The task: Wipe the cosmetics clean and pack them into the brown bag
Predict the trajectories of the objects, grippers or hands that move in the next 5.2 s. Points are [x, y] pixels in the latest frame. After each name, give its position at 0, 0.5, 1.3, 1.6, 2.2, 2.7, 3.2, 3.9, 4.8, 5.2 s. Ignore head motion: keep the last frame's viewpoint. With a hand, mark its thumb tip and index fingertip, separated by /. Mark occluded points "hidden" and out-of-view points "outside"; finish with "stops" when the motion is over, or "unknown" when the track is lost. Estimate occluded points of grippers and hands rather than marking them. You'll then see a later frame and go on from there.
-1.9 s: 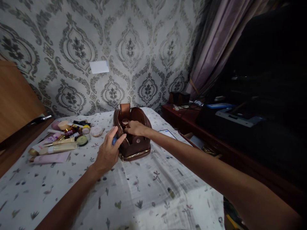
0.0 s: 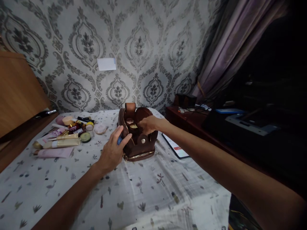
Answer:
blue cleaning cloth: [119, 140] [120, 140] [95, 135] [89, 133] [90, 134] [90, 134] hidden hidden [51, 138] [48, 140]
left hand: [118, 146]/[131, 135] [119, 145]/[131, 134] [109, 142]/[119, 130] [84, 132]/[91, 129] [80, 129]/[83, 123] [85, 136]/[92, 131] [53, 131]/[52, 129] [71, 121]/[71, 117] [43, 135]/[50, 132] unknown
right hand: [141, 137]/[141, 130] [133, 122]/[139, 127] [130, 134]/[128, 130] [114, 155]/[104, 155] [106, 162]/[99, 165] [107, 163]/[101, 166] stops

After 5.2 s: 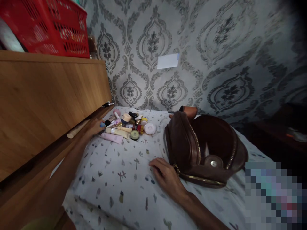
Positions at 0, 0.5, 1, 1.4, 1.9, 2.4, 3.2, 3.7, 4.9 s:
blue cleaning cloth: [108, 126] [106, 126] hidden hidden hidden [119, 126] [120, 126] hidden [124, 130]

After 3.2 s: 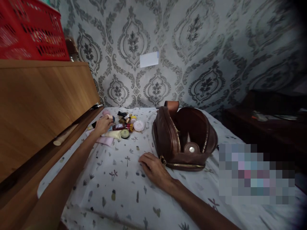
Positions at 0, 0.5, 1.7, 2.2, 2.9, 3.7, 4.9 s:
blue cleaning cloth: [110, 127] hidden [112, 130] [123, 140] [137, 142] [133, 144] [132, 147]
dark red bottle with white cap: [120, 127] [120, 127] [119, 127] [130, 142] [138, 151] [133, 150] [137, 148]
left hand: [111, 123]/[112, 122] [112, 129]/[113, 126] [116, 122]/[116, 120] [128, 131]/[125, 131] [137, 141]/[138, 136] [131, 144]/[136, 139] [130, 147]/[135, 141]
right hand: [143, 162]/[139, 165] [143, 163]/[138, 165] [143, 164]/[138, 166] [141, 161]/[137, 154] [134, 152]/[135, 144] [138, 146]/[137, 136] [142, 143]/[142, 138]

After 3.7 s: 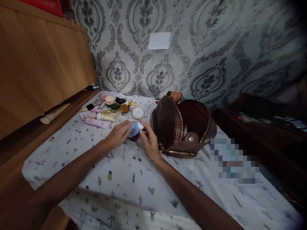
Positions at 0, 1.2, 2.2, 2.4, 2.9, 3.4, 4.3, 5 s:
blue cleaning cloth: [134, 129] [132, 132] [128, 136] [133, 131] [131, 136] [139, 135] [130, 137] [133, 136]
dark red bottle with white cap: [136, 134] [140, 132] [139, 133] [141, 132] [140, 132] [146, 130] [140, 132] [141, 132]
left hand: [133, 129]/[137, 125] [129, 132]/[135, 126] [127, 137]/[128, 135] [132, 132]/[135, 130] [128, 137]/[132, 137] [137, 134]/[141, 130] [129, 136]/[130, 134] [131, 135]/[132, 134]
right hand: [140, 130]/[139, 122] [145, 129]/[144, 124] [148, 128]/[145, 124] [147, 128]/[144, 124] [147, 128]/[146, 125] [145, 129]/[144, 124] [147, 128]/[144, 124] [142, 130]/[141, 127]

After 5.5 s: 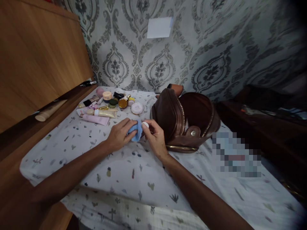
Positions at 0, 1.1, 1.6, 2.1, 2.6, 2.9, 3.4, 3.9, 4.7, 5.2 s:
blue cleaning cloth: [136, 131] [136, 133] [138, 132] [134, 133] [136, 135] [136, 133] [129, 126] [128, 124] [134, 128] [142, 122]
left hand: [136, 129]/[137, 124] [135, 130]/[135, 129] [135, 130]/[138, 125] [133, 130]/[134, 128] [135, 131]/[136, 129] [138, 132]/[138, 127] [133, 120]/[130, 127] [131, 118]/[128, 124] [137, 120]/[132, 129] [141, 124]/[139, 125]
right hand: [143, 124]/[142, 124] [141, 125]/[143, 123] [144, 124]/[141, 117] [143, 125]/[141, 116] [144, 124]/[146, 123] [145, 124]/[146, 125] [150, 123]/[151, 124] [153, 120]/[150, 122] [141, 129]/[145, 127] [143, 128]/[146, 128]

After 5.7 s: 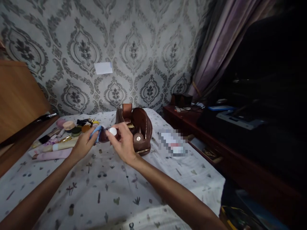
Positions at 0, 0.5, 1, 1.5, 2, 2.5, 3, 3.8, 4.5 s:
blue cleaning cloth: [96, 133] [106, 144] [106, 144] [106, 144] [106, 144] [106, 144] [106, 144] [99, 143] [94, 143]
dark red bottle with white cap: [107, 135] [123, 118] [136, 112] [134, 117] stops
left hand: [99, 132]/[100, 135] [109, 124]/[110, 123] [128, 114]/[131, 111] [127, 123]/[129, 120] [128, 124]/[130, 121] [128, 122]/[129, 120] [131, 121]/[132, 120] [104, 151]/[107, 146] [99, 153]/[104, 142]
right hand: [107, 131]/[110, 131] [130, 109]/[130, 111] [139, 101]/[140, 102] [134, 112]/[134, 111] [134, 113]/[132, 112] [133, 113]/[132, 112] [135, 109]/[135, 111] [104, 162]/[103, 161] [100, 160]/[99, 152]

